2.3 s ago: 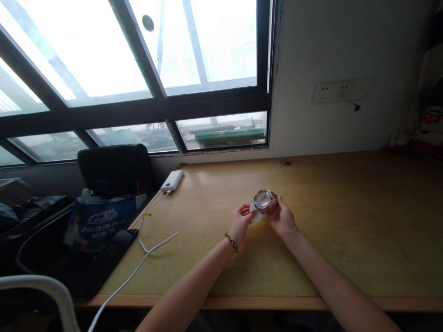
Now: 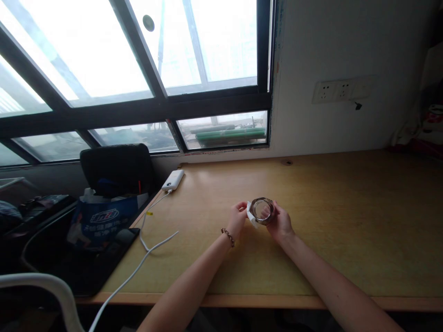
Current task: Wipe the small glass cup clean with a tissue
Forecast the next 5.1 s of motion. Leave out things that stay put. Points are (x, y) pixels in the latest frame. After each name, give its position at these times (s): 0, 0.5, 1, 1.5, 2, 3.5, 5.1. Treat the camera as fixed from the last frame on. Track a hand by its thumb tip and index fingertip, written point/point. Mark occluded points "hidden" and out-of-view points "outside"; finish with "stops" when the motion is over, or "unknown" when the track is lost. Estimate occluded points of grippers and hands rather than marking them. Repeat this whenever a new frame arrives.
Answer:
small glass cup: (262, 210) (266, 207) (264, 210) (260, 220) (266, 209) (266, 214) (246, 208)
white tissue: (251, 215) (264, 219) (262, 220) (256, 213) (269, 217) (253, 219) (236, 217)
left hand: (254, 208)/(252, 208) (262, 216)/(263, 217) (260, 214)/(261, 217) (256, 209)/(258, 211) (268, 224)/(271, 224) (255, 207)/(254, 210) (240, 198)/(243, 202)
right hand: (273, 200)/(272, 209) (276, 200)/(275, 206) (271, 202)/(270, 208) (266, 205)/(266, 213) (275, 199)/(276, 206) (272, 203)/(277, 212) (256, 219)/(250, 208)

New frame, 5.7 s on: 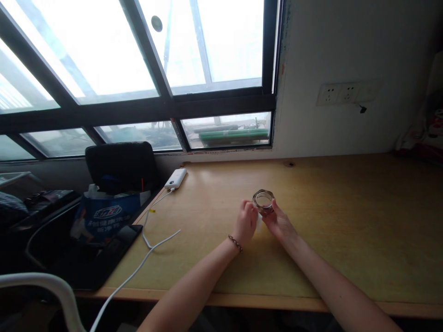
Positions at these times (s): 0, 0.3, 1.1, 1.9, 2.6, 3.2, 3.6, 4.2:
small glass cup: (264, 201) (264, 201) (258, 206) (260, 204) (265, 201) (258, 206) (259, 205) (277, 193)
white tissue: (258, 217) (260, 210) (263, 215) (252, 213) (269, 222) (259, 206) (257, 206) (262, 208)
left hand: (256, 210)/(258, 211) (259, 213)/(262, 211) (263, 214)/(267, 212) (255, 208)/(252, 206) (262, 211)/(261, 215) (248, 200)/(249, 204) (254, 203)/(257, 203) (259, 207)/(261, 207)
right hand: (274, 200)/(268, 201) (275, 201)/(272, 199) (263, 209)/(262, 207) (272, 202)/(272, 206) (274, 200)/(274, 206) (255, 219)/(256, 219) (256, 217)/(255, 212) (274, 205)/(275, 202)

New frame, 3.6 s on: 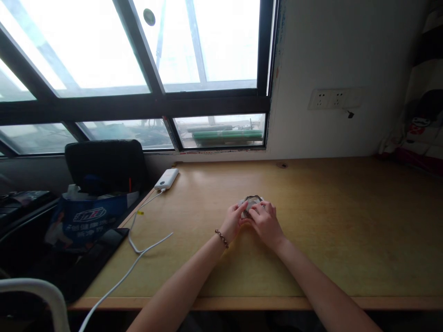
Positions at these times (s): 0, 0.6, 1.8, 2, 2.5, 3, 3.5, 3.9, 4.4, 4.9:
small glass cup: (252, 206) (270, 194) (314, 178) stops
white tissue: (251, 207) (255, 209) (252, 206) (253, 207) (261, 214) (261, 210) (263, 205) (257, 209) (261, 213) (258, 203)
left hand: (247, 204)/(250, 204) (252, 208)/(254, 208) (246, 205)/(247, 204) (248, 207)/(247, 202) (258, 215)/(258, 212) (251, 207)/(246, 196) (257, 214)/(245, 194) (255, 214)/(249, 195) (260, 221)/(260, 208) (252, 209)/(257, 211)
right hand: (249, 218)/(249, 213) (267, 206)/(268, 203) (315, 184)/(315, 181) (280, 195)/(281, 192) (273, 205)/(275, 197) (274, 204)/(275, 197) (277, 203)/(276, 201) (266, 212)/(264, 203) (267, 211)/(268, 211) (268, 211)/(269, 202)

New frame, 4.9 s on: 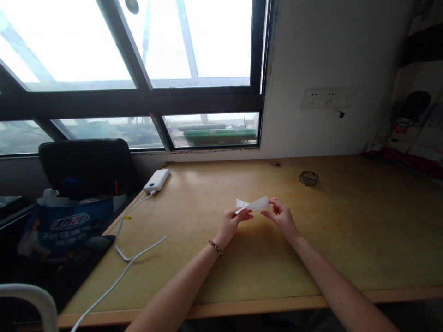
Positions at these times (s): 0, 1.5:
left hand: (246, 211)/(251, 212) (243, 210)/(235, 201)
right hand: (262, 213)/(264, 203) (256, 225)/(246, 211)

